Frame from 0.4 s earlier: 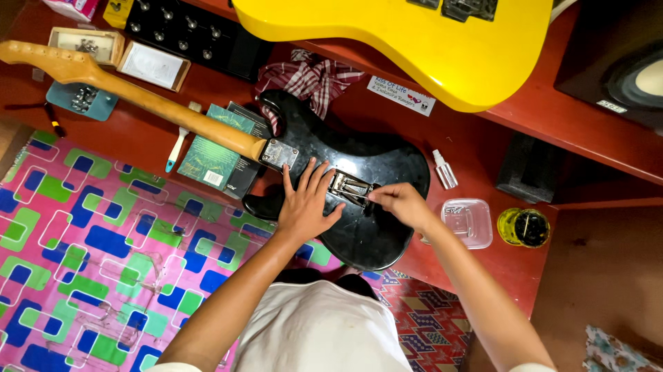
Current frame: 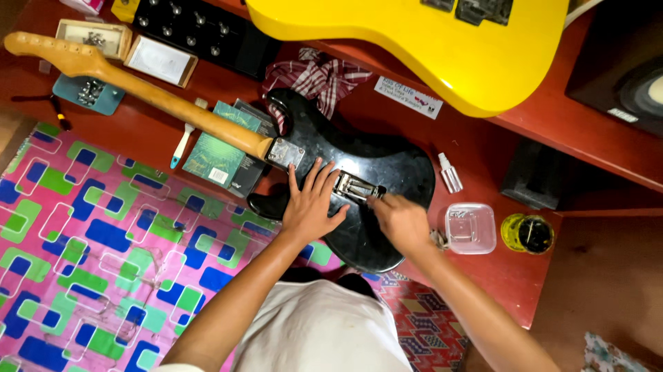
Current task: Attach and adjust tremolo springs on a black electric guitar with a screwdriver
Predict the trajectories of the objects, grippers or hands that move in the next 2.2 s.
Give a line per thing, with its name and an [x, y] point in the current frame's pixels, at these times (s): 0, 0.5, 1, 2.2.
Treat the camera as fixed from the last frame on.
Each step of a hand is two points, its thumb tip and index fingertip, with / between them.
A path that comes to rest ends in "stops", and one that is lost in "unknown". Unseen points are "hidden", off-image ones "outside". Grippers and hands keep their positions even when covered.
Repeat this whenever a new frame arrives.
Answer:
small red-handled screwdriver: [370, 200] [367, 204] hidden [426, 226]
left hand: [348, 205]/[340, 172] [346, 205]/[337, 173] [339, 206]/[345, 185] [257, 197]/[272, 188]
right hand: [374, 208]/[370, 203] [372, 206]/[366, 203] [419, 229]/[431, 210] [318, 267]/[323, 228]

